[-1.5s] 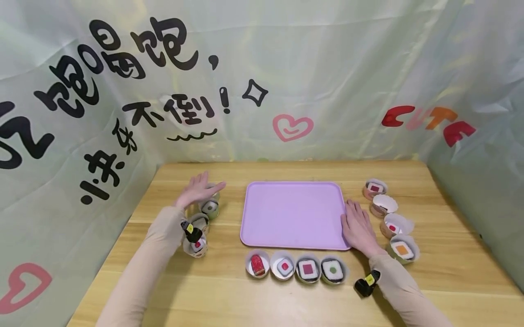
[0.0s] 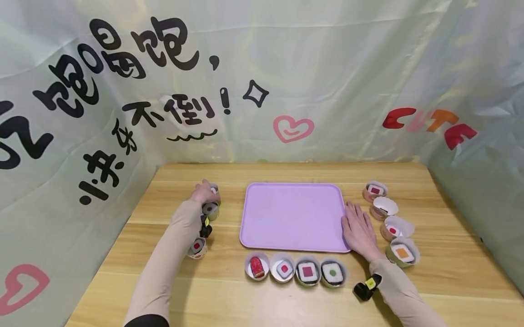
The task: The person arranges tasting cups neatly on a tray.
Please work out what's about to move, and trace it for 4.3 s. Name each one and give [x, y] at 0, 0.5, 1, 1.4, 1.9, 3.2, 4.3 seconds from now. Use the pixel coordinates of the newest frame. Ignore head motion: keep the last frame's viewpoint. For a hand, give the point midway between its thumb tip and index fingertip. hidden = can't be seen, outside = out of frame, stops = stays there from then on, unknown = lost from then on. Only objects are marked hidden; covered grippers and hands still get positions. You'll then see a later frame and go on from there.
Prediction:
tasting cup with orange-centered sushi: [211, 193] [210, 188] [215, 183] [224, 182] [236, 182] [258, 188] [261, 189]
left hand: [216, 191] [216, 188] [222, 181] [231, 181] [245, 182] [265, 188] [267, 189]

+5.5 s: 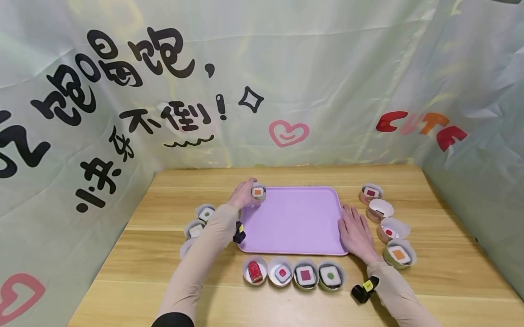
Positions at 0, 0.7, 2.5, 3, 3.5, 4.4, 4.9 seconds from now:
left hand: [262, 193] [251, 188] [222, 211] [219, 217] [219, 218] [216, 218] [217, 213]

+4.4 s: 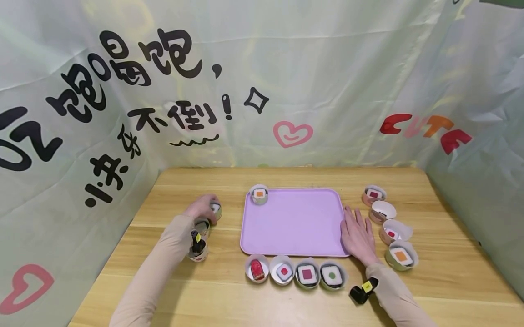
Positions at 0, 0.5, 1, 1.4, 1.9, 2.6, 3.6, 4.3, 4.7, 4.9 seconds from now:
tasting cup with green-centered sushi: [213, 211] [212, 207] [212, 202] [213, 196] [220, 190] [234, 185] [256, 185] [270, 184] [276, 187] [278, 188]
left hand: [220, 216] [220, 211] [220, 203] [222, 197] [228, 193] [245, 188] [265, 187] [277, 186] [282, 188] [283, 190]

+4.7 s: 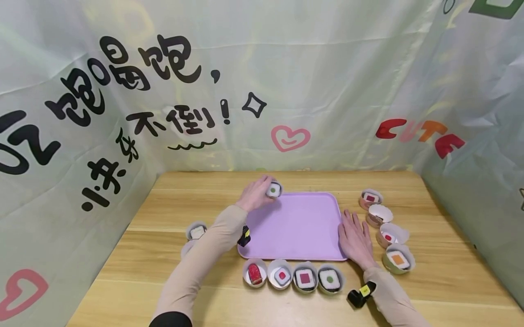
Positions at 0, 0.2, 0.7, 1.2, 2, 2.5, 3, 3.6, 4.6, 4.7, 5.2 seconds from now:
left hand: [279, 192] [281, 193] [283, 197] [285, 199] [286, 199] [286, 197] [284, 192] [275, 188] [242, 194] [238, 196] [218, 203]

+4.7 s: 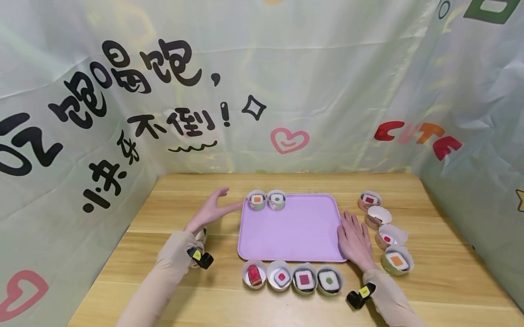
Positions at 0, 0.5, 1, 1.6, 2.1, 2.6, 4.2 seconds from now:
tasting cup with pale white sushi: [196, 234] [196, 234] [196, 234] [196, 234] [196, 233] [197, 233] [202, 223]
left hand: [238, 197] [218, 205] [205, 215] [209, 226] [212, 232] [212, 234] [213, 225]

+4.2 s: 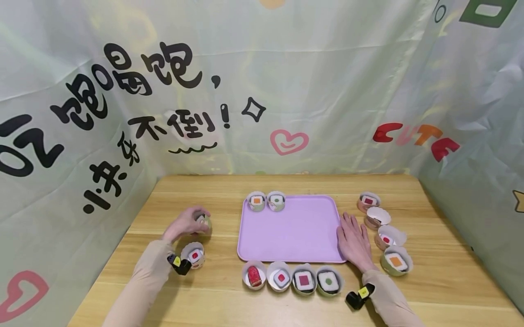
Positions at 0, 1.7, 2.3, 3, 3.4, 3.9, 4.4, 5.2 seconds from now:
tasting cup with pale white sushi: [202, 223] [212, 198] [232, 188] [265, 185] [280, 188] [296, 193] [297, 199] [298, 202]
left hand: [213, 225] [220, 195] [243, 185] [276, 185] [290, 189] [304, 195] [305, 199] [306, 200]

